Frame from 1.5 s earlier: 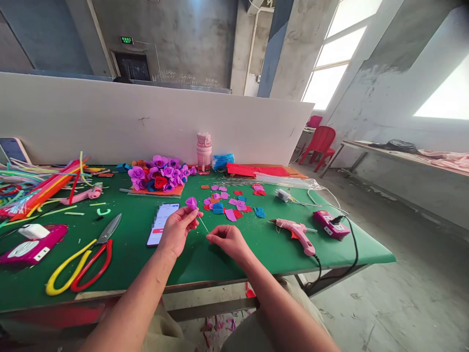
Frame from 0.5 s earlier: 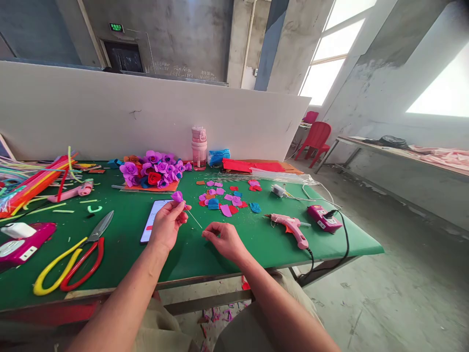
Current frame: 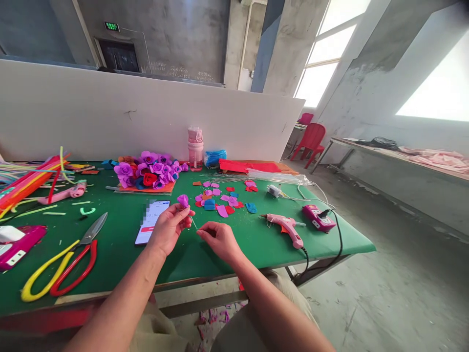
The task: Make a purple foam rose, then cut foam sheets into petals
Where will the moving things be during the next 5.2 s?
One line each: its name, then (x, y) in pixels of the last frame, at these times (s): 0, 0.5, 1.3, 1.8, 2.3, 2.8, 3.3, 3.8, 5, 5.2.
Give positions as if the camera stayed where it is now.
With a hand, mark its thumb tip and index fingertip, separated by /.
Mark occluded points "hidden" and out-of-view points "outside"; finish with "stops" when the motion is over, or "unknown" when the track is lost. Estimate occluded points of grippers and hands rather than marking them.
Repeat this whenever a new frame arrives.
purple foam rose on a wire stem: (183, 201) (189, 198) (177, 195) (188, 196) (195, 198) (198, 198) (192, 201) (192, 201) (187, 199) (188, 199)
left hand: (193, 209)/(189, 209) (199, 215)/(197, 214) (190, 207)/(188, 210) (195, 209)/(195, 212) (201, 211)/(199, 214) (205, 213)/(201, 213) (199, 210)/(201, 216) (199, 211)/(203, 217) (194, 209)/(199, 214) (194, 209)/(199, 215)
right hand: (199, 231)/(198, 237) (200, 231)/(200, 236) (201, 228)/(203, 240) (195, 242)/(195, 248) (198, 252)/(199, 257) (200, 252)/(197, 253) (222, 227)/(219, 229) (233, 190)/(234, 188) (225, 195)/(225, 194) (227, 196)/(225, 196)

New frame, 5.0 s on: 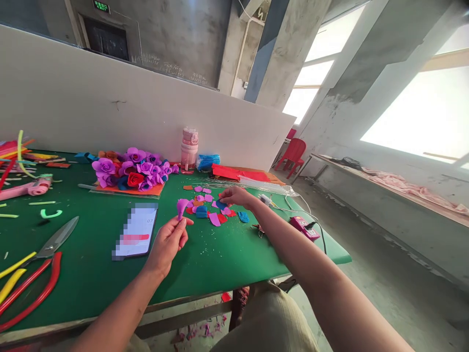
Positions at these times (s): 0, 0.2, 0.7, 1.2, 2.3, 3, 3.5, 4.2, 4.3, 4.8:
purple foam rose on a wire stem: (182, 206) (183, 207) (184, 207) (185, 207) (184, 208) (184, 207) (195, 213) (193, 210) (185, 205) (178, 204)
left hand: (190, 218)/(194, 224) (190, 219)/(193, 225) (191, 219)/(194, 225) (190, 220)/(195, 225) (190, 220)/(194, 226) (186, 218)/(190, 225) (192, 225)/(192, 238) (196, 226)/(198, 239) (189, 221)/(193, 232) (188, 220)/(188, 220)
right hand: (219, 203)/(220, 202) (221, 204)/(219, 203) (223, 202)/(226, 202) (231, 203)/(230, 205) (226, 210)/(222, 210) (191, 214)/(192, 213) (187, 225)/(191, 223) (202, 222)/(200, 216) (217, 208)/(214, 202) (220, 198)/(218, 200)

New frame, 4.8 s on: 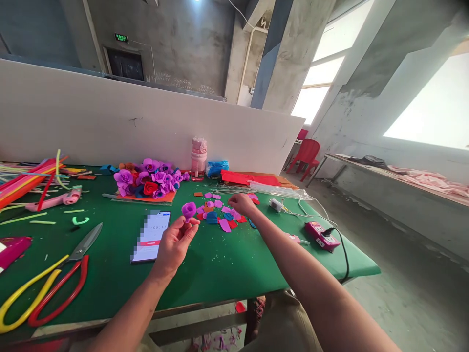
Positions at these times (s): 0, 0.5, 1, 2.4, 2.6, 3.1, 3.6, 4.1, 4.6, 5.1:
purple foam rose on a wire stem: (189, 210) (179, 213) (186, 215) (191, 219) (205, 224) (211, 227) (214, 236) (221, 234) stops
pink hot glue gun: (291, 243) (291, 243) (291, 243) (291, 243) (291, 243) (291, 243) (278, 245) (262, 248) (238, 261) (236, 262)
purple foam petal: hidden hidden hidden (216, 242) (220, 258) (220, 263) (215, 271) stops
left hand: (198, 226)/(198, 226) (190, 225)/(189, 225) (192, 227)/(192, 227) (216, 238)/(210, 241) (225, 251)/(219, 250) (224, 259)/(217, 259) (217, 264)/(214, 266) (209, 266)/(213, 268) stops
right hand: (230, 203)/(228, 205) (218, 189)/(220, 186) (218, 194)/(220, 192) (222, 239)/(219, 238) (221, 252)/(222, 256) (287, 249)/(284, 251) unknown

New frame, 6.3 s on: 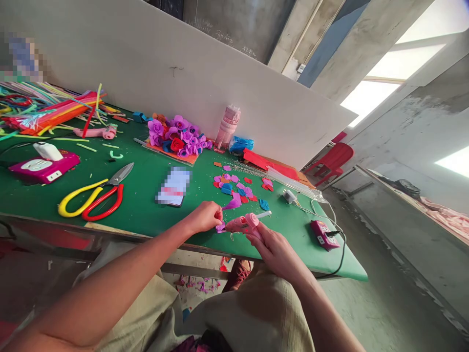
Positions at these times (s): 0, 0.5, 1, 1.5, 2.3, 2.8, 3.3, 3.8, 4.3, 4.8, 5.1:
purple foam rose on a wire stem: (234, 201) (235, 200) (234, 201) (235, 202) (235, 202) (235, 201) (235, 201) (232, 199) (216, 177) (222, 182) (226, 178)
pink hot glue gun: (246, 224) (248, 223) (245, 225) (243, 225) (253, 224) (245, 224) (249, 224) (281, 221) (294, 226) stops
purple foam petal: (220, 228) (221, 228) (219, 229) (219, 228) (220, 227) (220, 227) (221, 228) (222, 224) (224, 207) (221, 207) (241, 187)
left hand: (217, 223)/(221, 226) (217, 223)/(221, 226) (218, 224)/(221, 226) (218, 223)/(220, 226) (217, 223)/(221, 226) (217, 223)/(222, 226) (217, 223)/(221, 226) (225, 221)/(222, 221) (227, 201)/(220, 203) (224, 202)/(220, 205) (222, 189)/(220, 196)
right hand: (250, 233)/(247, 238) (252, 231)/(245, 227) (249, 234)/(244, 234) (246, 234)/(239, 229) (259, 232)/(256, 239) (249, 233)/(248, 240) (253, 232)/(254, 242) (288, 226)/(281, 239) (294, 225)/(299, 236) (225, 204)/(219, 208) (247, 188)/(240, 192)

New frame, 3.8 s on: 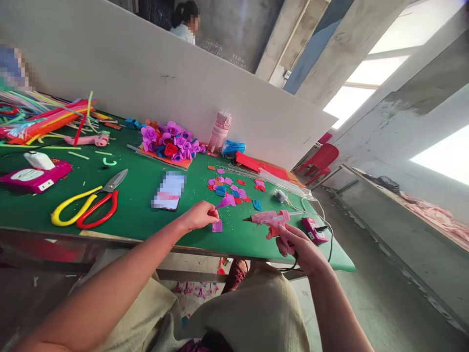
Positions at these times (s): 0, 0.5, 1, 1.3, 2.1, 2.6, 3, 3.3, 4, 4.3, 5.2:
purple foam rose on a wire stem: (226, 201) (210, 180) (216, 185) (219, 181) (224, 182) (225, 184) (227, 184) (225, 187) (215, 182) (217, 189) (224, 202)
pink hot glue gun: (273, 220) (285, 224) stops
purple foam petal: (217, 226) (219, 209) (215, 209) (234, 189) (236, 186) (234, 187) (239, 186) (242, 185) (235, 185) (234, 186) (230, 188)
left hand: (220, 222)/(217, 222) (221, 203)/(214, 205) (218, 204)/(215, 207) (216, 192)/(214, 198) (227, 196)/(226, 204) (226, 198)/(229, 205) (225, 199)/(226, 202) (220, 196)/(217, 199) (224, 198)/(215, 198) (226, 200)/(221, 200) (223, 203)/(224, 205)
right hand: (279, 223)/(273, 236) (285, 223)/(291, 233) (219, 206)/(214, 210) (240, 190)/(233, 194) (243, 187)/(234, 187) (241, 188)/(231, 189) (246, 187)/(237, 188) (249, 186)/(240, 187) (243, 187)/(234, 187) (241, 188)/(232, 188) (236, 190)/(228, 187)

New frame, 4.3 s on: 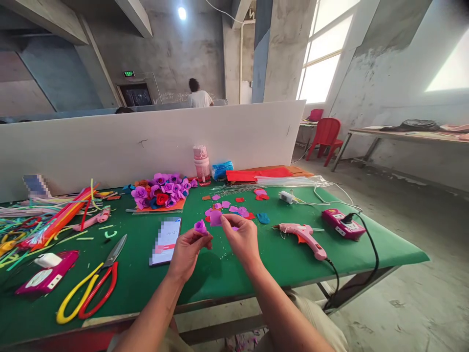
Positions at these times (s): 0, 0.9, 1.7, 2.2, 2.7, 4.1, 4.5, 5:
purple foam rose on a wire stem: (201, 227) (212, 238) (205, 226) stops
right hand: (222, 218)/(215, 221) (215, 223)/(208, 222) (214, 223)/(207, 224) (213, 224)/(207, 226) (212, 225)/(206, 227) (209, 228)/(203, 229) (210, 228)/(203, 230) (218, 225)/(206, 228)

